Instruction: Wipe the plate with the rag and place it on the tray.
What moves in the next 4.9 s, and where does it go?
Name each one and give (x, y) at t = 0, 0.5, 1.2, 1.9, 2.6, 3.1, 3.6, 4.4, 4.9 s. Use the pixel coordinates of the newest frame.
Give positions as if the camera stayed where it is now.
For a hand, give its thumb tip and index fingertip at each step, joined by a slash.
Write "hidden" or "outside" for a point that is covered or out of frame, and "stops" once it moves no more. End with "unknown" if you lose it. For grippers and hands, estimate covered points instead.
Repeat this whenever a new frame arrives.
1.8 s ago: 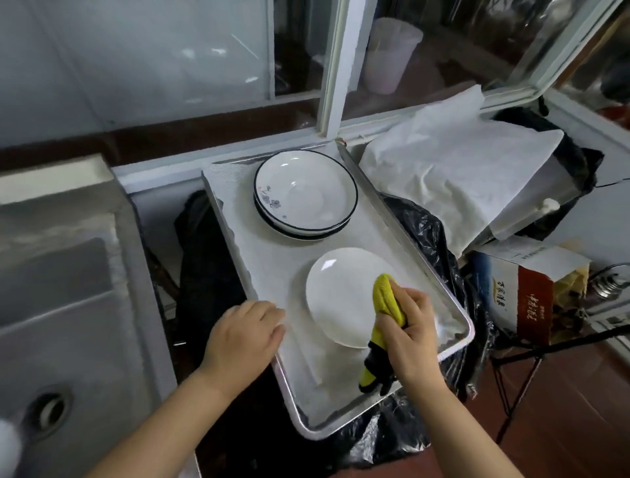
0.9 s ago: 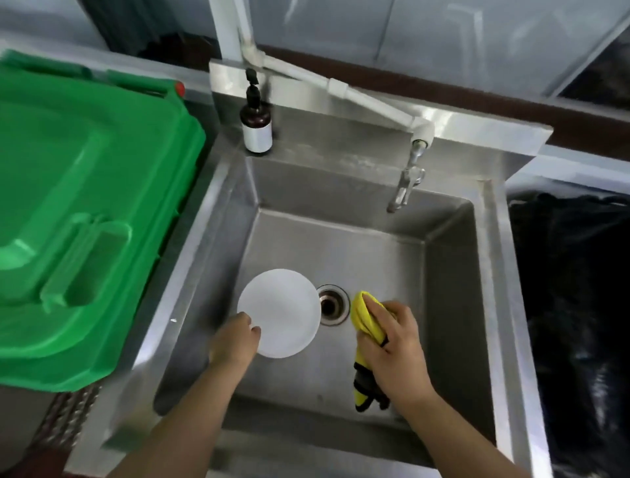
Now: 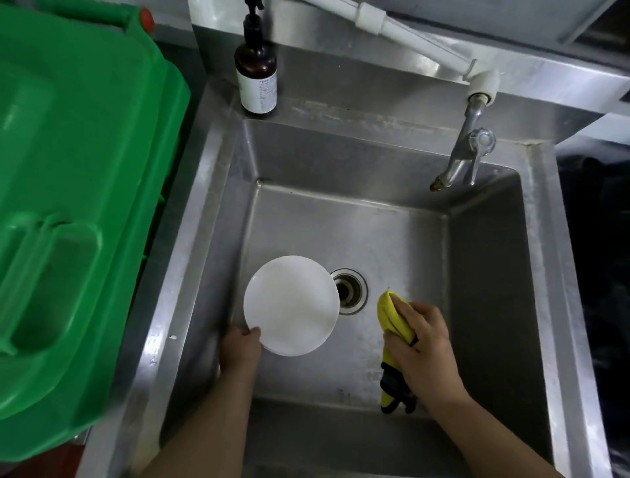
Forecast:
yellow and black rag: (395, 347) (407, 351) (509, 333) hidden hidden hidden hidden hidden hidden
white plate: (291, 305) (294, 305) (312, 183) hidden hidden hidden hidden hidden outside
left hand: (258, 331)/(253, 336) (260, 312)/(257, 317) (282, 173)/(286, 206) unknown
right hand: (389, 333)/(391, 295) (401, 332)/(408, 296) (495, 315)/(517, 255) unknown

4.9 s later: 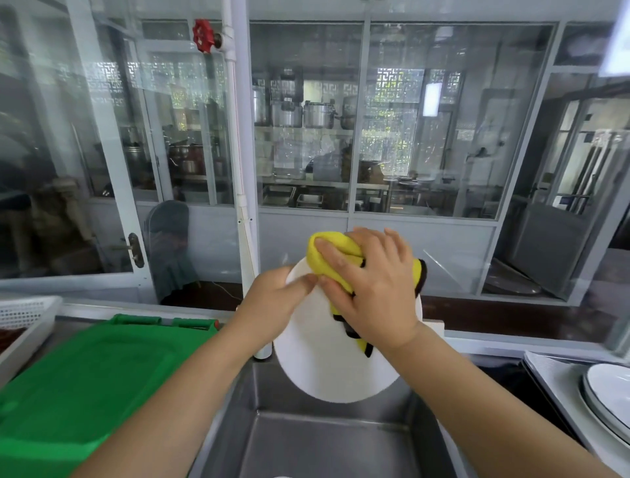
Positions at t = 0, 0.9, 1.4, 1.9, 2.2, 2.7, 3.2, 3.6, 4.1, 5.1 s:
yellow and black rag: (352, 271) (365, 281) (378, 271) (341, 291) (366, 304) (370, 293) (320, 334) (384, 307) (382, 322) (368, 300)
white plate: (343, 325) (332, 323) (321, 296) (333, 288) (311, 287) (306, 283) (314, 275) (299, 281) (317, 291) (323, 302)
left hand: (313, 272)/(320, 287) (309, 274)/(316, 289) (278, 265)/(295, 268) (283, 254)/(305, 264) (261, 253)/(282, 262) (254, 254)/(271, 264) (255, 261)/(271, 264) (242, 263)/(262, 265) (274, 283)/(267, 282) (289, 280)/(294, 279)
right hand: (325, 265)/(326, 237) (351, 268)/(357, 239) (366, 258)/(374, 231) (313, 281)/(315, 252) (345, 302)/(341, 277) (349, 287)/(353, 262) (288, 345)/(283, 314) (382, 283)/(383, 263) (365, 291)/(368, 288) (340, 295)/(361, 265)

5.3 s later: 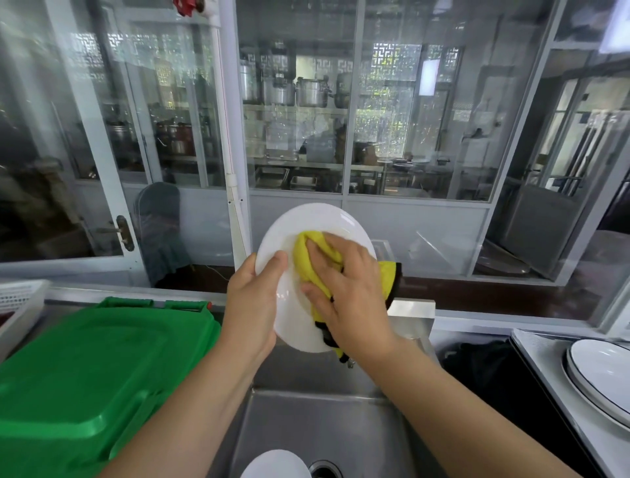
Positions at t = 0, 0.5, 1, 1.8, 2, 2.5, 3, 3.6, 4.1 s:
yellow and black rag: (333, 276) (369, 277) (342, 301) (367, 274) (378, 281) (344, 281) (380, 285) (364, 282) (382, 283)
white plate: (316, 277) (308, 280) (303, 281) (310, 279) (315, 275) (320, 325) (326, 273) (328, 318) (317, 295)
left hand: (283, 250)/(292, 254) (274, 250)/(278, 248) (266, 253)/(275, 249) (292, 264)/(302, 255) (296, 276)/(301, 254) (333, 297)/(326, 293) (317, 271)/(312, 251) (328, 297)/(328, 283) (295, 271)/(301, 258)
right hand: (304, 276)/(311, 243) (351, 279)/(346, 252) (319, 310)/(311, 289) (371, 234)/(365, 226) (375, 242)/(379, 237) (324, 266)/(326, 236) (388, 244)/(388, 242) (347, 257)/(352, 233) (375, 251)/(374, 240)

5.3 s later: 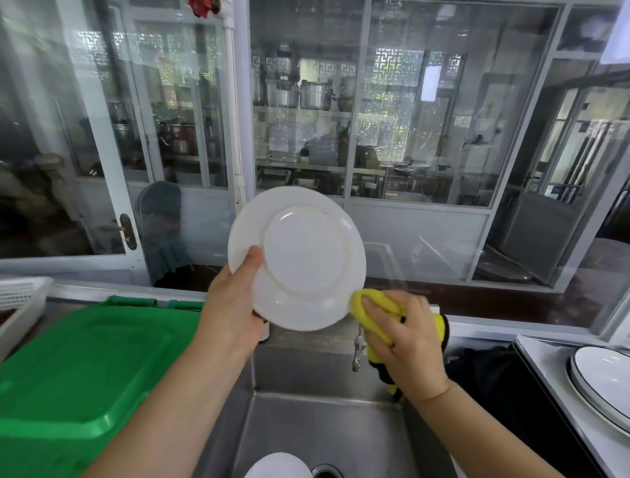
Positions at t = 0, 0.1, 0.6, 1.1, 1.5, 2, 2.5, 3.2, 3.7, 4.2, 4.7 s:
yellow and black rag: (386, 320) (384, 312) (344, 276) (296, 327) (320, 285) (337, 351) (537, 416) outside outside outside outside
white plate: (297, 258) (301, 266) (314, 284) (276, 283) (280, 305) (323, 303) (446, 340) outside outside outside outside
left hand: (257, 246)/(263, 243) (262, 247)/(265, 243) (284, 263)/(289, 261) (227, 266)/(233, 261) (228, 281)/(232, 278) (275, 279)/(285, 280) (428, 311)/(431, 309) outside outside outside outside
right hand: (363, 316)/(364, 291) (361, 306)/(362, 279) (325, 262)/(325, 239) (272, 322)/(272, 298) (312, 253)/(316, 236) (324, 342)/(333, 316) (518, 406)/(523, 375) outside outside outside outside

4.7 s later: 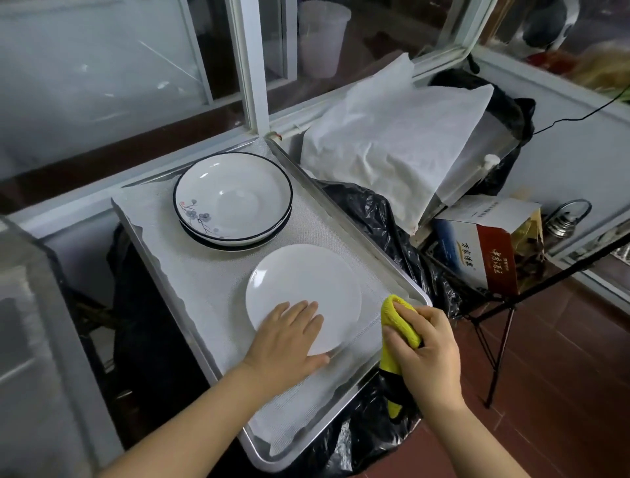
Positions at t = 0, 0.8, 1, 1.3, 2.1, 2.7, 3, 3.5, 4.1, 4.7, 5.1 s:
yellow and black rag: (397, 345) (294, 282) (291, 299) (321, 329) outside outside outside outside outside outside hidden
left hand: (323, 375)/(311, 330) (286, 368)/(242, 315) (286, 371)/(233, 315) (282, 372)/(238, 321) outside outside outside outside outside unknown
right hand: (382, 329)/(390, 304) (268, 291)/(244, 277) (270, 314)/(242, 305) (302, 349)/(280, 338) outside outside outside outside outside outside unknown

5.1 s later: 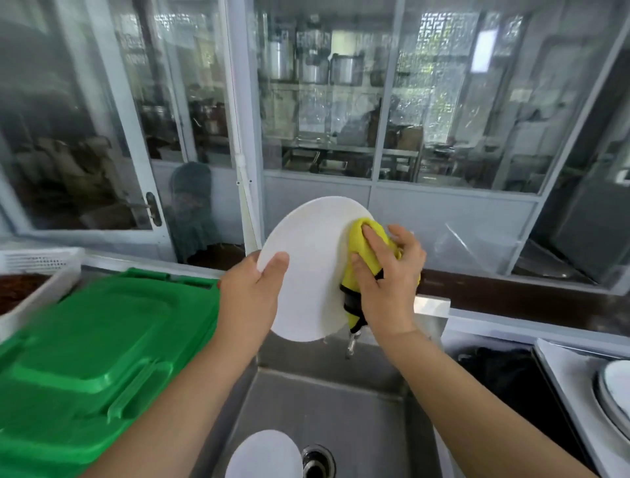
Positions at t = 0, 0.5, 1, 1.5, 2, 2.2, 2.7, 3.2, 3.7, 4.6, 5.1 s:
yellow and black rag: (362, 266) (264, 267) (303, 234) (295, 218) (330, 237) (311, 237) (343, 241) (331, 238) (348, 238) (356, 236) (315, 251)
white plate: (315, 268) (280, 251) (274, 268) (294, 276) (297, 284) (296, 290) (297, 266) (310, 289) (300, 264) (294, 262) (309, 255)
left hand: (280, 252)/(283, 273) (200, 209)/(231, 238) (197, 219)/(222, 261) (235, 230)/(250, 258) (249, 250)/(266, 256) (261, 246)/(267, 261) (247, 244)/(268, 253) (274, 241)/(278, 266) (252, 240)/(273, 258) (246, 223)/(267, 240) (247, 214)/(270, 238)
right hand: (358, 257)/(365, 229) (227, 271)/(218, 242) (278, 228)/(277, 200) (274, 188)/(286, 160) (314, 211)/(330, 179) (294, 215)/(308, 187) (352, 208)/(371, 186) (316, 214)/(330, 191) (354, 205)/(372, 183) (345, 214)/(365, 188) (279, 238)/(292, 204)

